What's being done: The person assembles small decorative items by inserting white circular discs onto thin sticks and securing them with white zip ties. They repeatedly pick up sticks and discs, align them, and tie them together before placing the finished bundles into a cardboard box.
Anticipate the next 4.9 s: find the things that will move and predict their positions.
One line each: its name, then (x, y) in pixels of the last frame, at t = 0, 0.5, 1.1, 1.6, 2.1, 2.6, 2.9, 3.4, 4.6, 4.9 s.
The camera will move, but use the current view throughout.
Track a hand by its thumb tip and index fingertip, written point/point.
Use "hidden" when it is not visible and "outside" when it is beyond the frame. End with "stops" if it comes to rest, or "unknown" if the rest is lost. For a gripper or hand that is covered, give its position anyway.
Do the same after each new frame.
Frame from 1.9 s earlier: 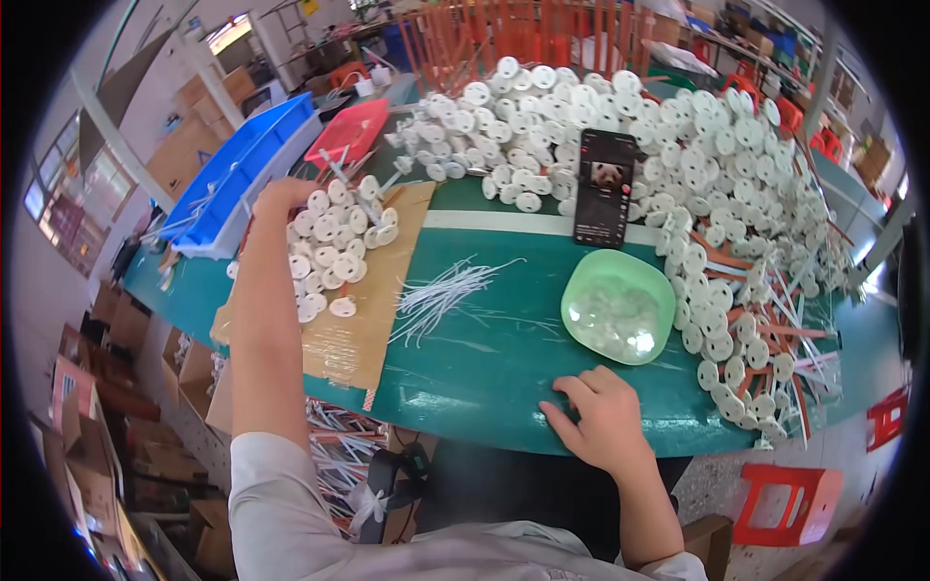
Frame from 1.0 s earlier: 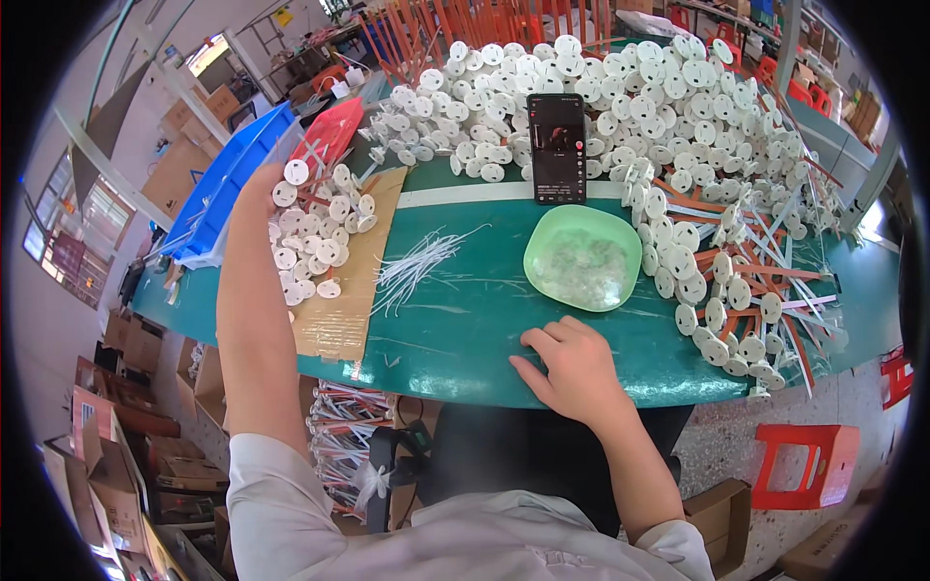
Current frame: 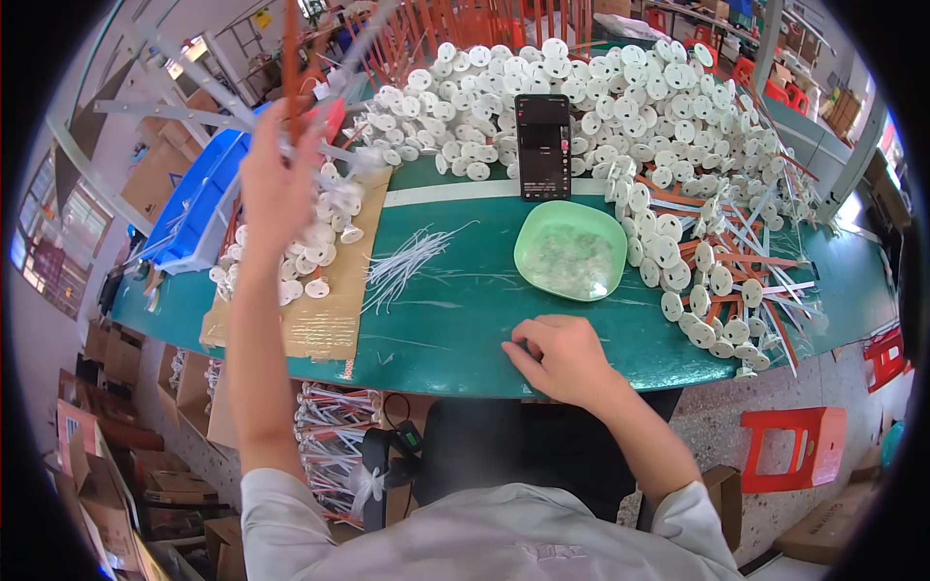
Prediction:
bundle of orange and white sticks with white discs: (291, 142) (448, 235) (453, 256) (445, 237) (446, 229) (444, 239) (408, 247) (421, 248) (649, 349) (648, 350)
left hand: (313, 133)/(302, 104) (467, 228)/(463, 197) (466, 258)/(467, 214) (450, 232)/(436, 192) (449, 231)/(435, 182) (436, 267)/(455, 164) (419, 285)/(405, 175) (467, 330)/(430, 270) (265, 214)/(244, 229) (259, 221)/(243, 225)
right hand: (515, 351)/(526, 344) (471, 297)/(485, 229) (484, 303)/(494, 242) (477, 293)/(481, 234) (513, 228)/(524, 217) (431, 262)/(422, 232) (383, 260)/(384, 255) (386, 259)/(406, 251) (673, 308)/(661, 330) (672, 309)/(659, 330)

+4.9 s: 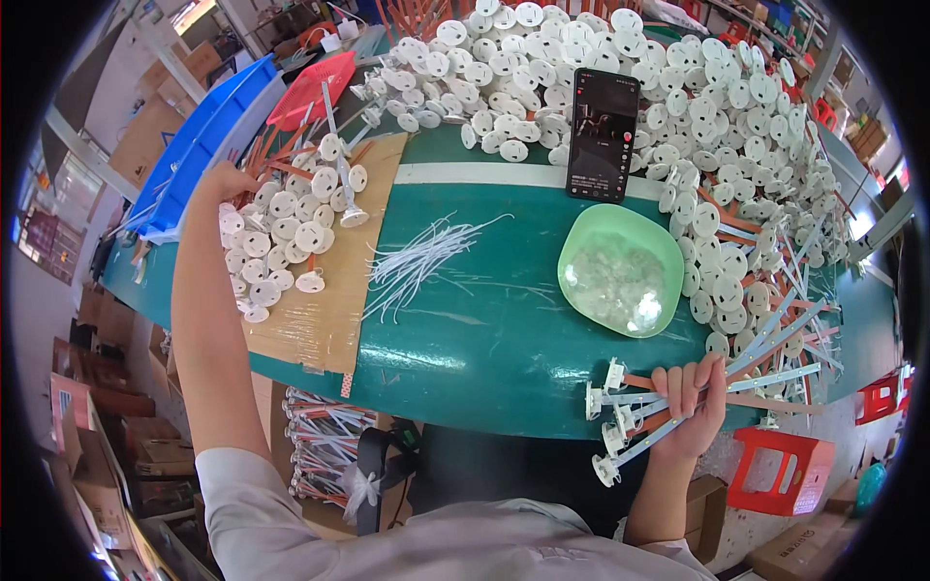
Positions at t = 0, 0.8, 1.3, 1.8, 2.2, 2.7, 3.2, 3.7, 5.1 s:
bundle of orange and white sticks with white discs: (689, 397) (685, 402) (679, 402) (681, 401) (684, 400) (684, 403) (681, 404) (679, 398) (502, 269)
small bunch of orange and white sticks with white discs: (250, 183) (257, 151) (247, 133) (173, 139) (188, 161) (242, 177) (246, 152) (241, 146) (353, 305)
left hand: (257, 185)/(240, 188) (254, 149)/(252, 143) (259, 126)/(252, 130) (180, 113)/(194, 125) (200, 140)/(211, 159) (263, 176)/(240, 177) (266, 143)/(252, 159) (250, 137)/(252, 159) (392, 251)/(391, 234)

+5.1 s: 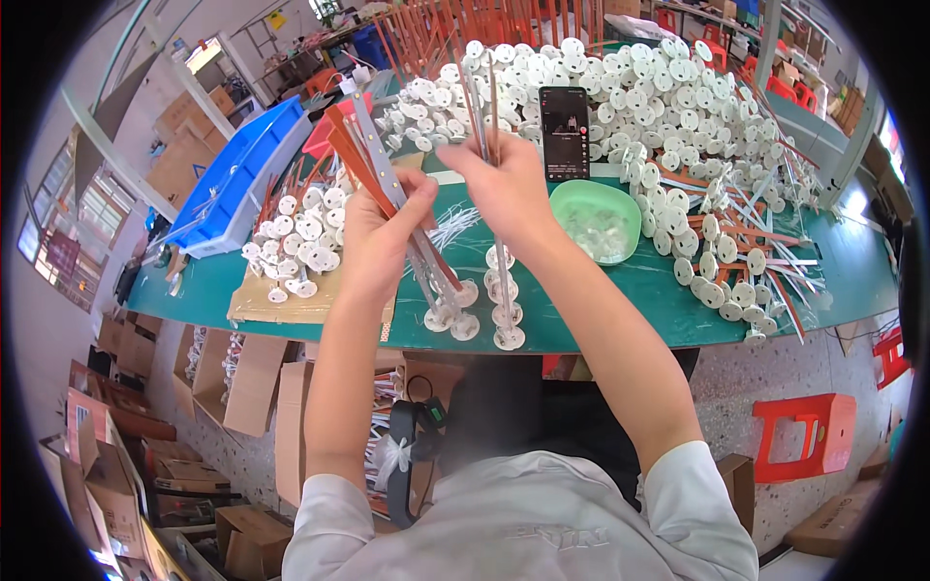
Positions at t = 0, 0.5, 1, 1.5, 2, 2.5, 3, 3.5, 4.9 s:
bundle of orange and white sticks with white discs: (494, 196) (443, 212) (453, 229) (446, 239) (523, 340) (597, 441) (626, 423) (619, 418) (404, 362)
left hand: (429, 189)/(428, 181) (472, 226)/(440, 157) (452, 155)/(456, 142) (436, 139)/(435, 124) (300, 435)/(297, 401) (642, 482)/(641, 447) (605, 483)/(609, 419) (591, 452)/(595, 462) (397, 391)/(436, 404)
right hand: (445, 159)/(457, 173) (375, 96)/(397, 121) (326, 185)/(375, 140) (328, 192)/(364, 133) (339, 560)/(269, 505) (524, 474)/(519, 453) (588, 433)/(588, 445) (577, 420)/(585, 428) (459, 210)/(459, 211)

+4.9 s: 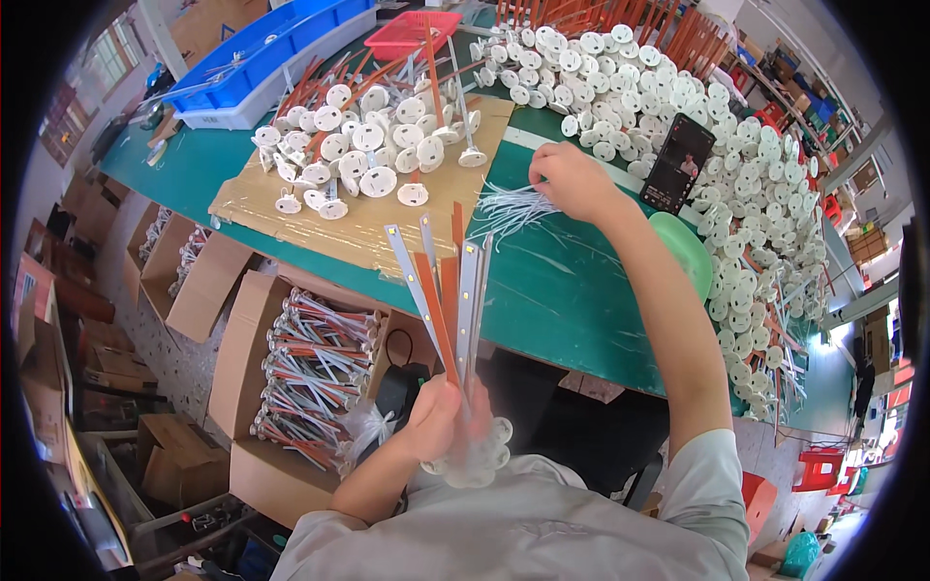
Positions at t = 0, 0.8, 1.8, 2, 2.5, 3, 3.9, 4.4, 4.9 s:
bundle of orange and white sticks with white discs: (456, 349) (474, 366) (570, 407) (574, 427) (567, 402) (551, 404) (564, 400) (559, 402) (574, 405)
white zip tie: hidden hidden (564, 417) (556, 434) (552, 431) (549, 428) (571, 421) (585, 420) (571, 427)
left hand: (447, 387)/(477, 405) (469, 399)/(509, 399) (560, 434)/(594, 404) (564, 447)/(600, 425) (560, 438)/(565, 426) (548, 431)/(557, 409) (558, 413)/(567, 425) (562, 418)/(562, 424) (566, 411)/(564, 444)
right hand: (544, 185)/(542, 186) (587, 242)/(583, 238) (600, 436)/(602, 434) (601, 442)/(601, 442) (564, 465)/(559, 453) (563, 433)/(555, 430) (585, 421)/(576, 425) (581, 433)/(602, 431) (588, 426)/(594, 424)

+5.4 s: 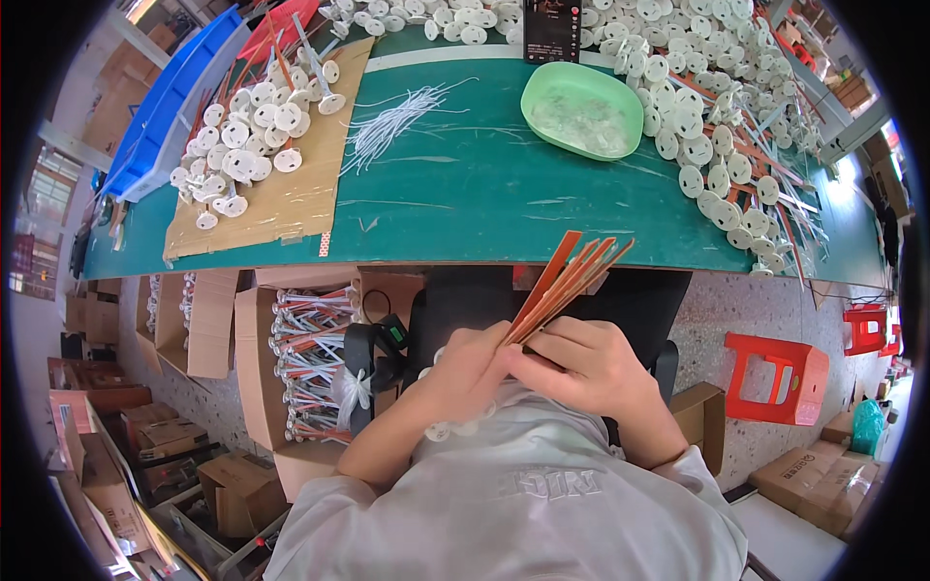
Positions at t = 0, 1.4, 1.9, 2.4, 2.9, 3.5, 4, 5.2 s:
bundle of orange and white sticks with white discs: (523, 327) (519, 330) (503, 318) (515, 329) (511, 304) (503, 307) (505, 314) (480, 406)
left hand: (516, 351)/(517, 349) (512, 357)/(512, 327) (501, 339)/(513, 313) (514, 347)/(518, 315) (497, 296)/(530, 321) (489, 298)/(522, 312) (492, 299)/(529, 311) (496, 392)/(505, 351)
right hand: (541, 360)/(511, 354) (521, 341)/(529, 323) (533, 359)/(529, 342) (532, 366)/(531, 349) (540, 362)/(524, 347) (524, 360)/(521, 345) (513, 365)/(525, 349) (478, 377)/(460, 377)

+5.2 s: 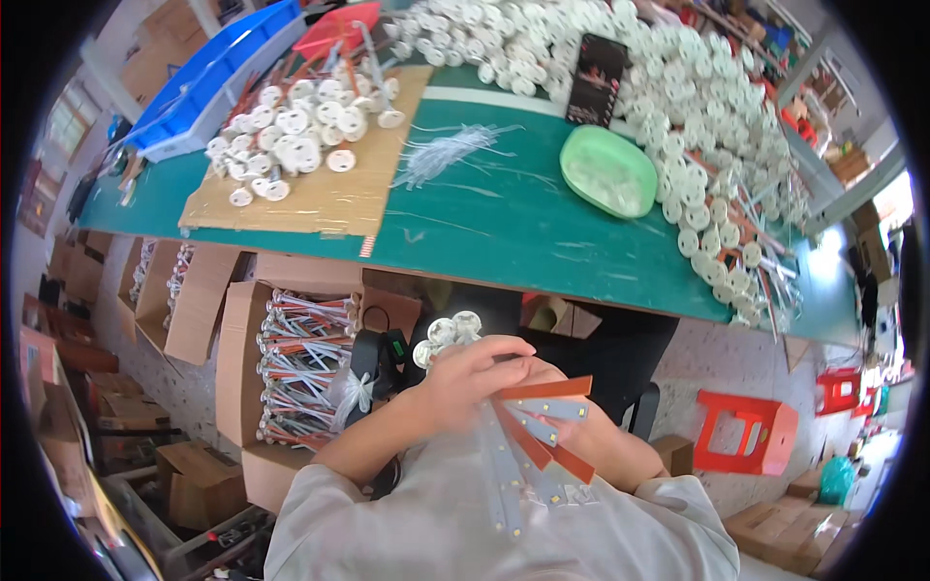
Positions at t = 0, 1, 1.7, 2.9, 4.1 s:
bundle of orange and white sticks with white discs: (501, 407) (268, 381) (300, 446) (311, 435) hidden
left hand: (513, 399)/(530, 360) (251, 366)/(267, 377) (299, 442)/(301, 450) (349, 447)/(331, 447) (236, 119)/(218, 128)
right hand: (499, 383)/(481, 382) (377, 213)/(378, 214) (404, 185)/(406, 186) (373, 218)/(381, 215) (352, 253)/(342, 243)

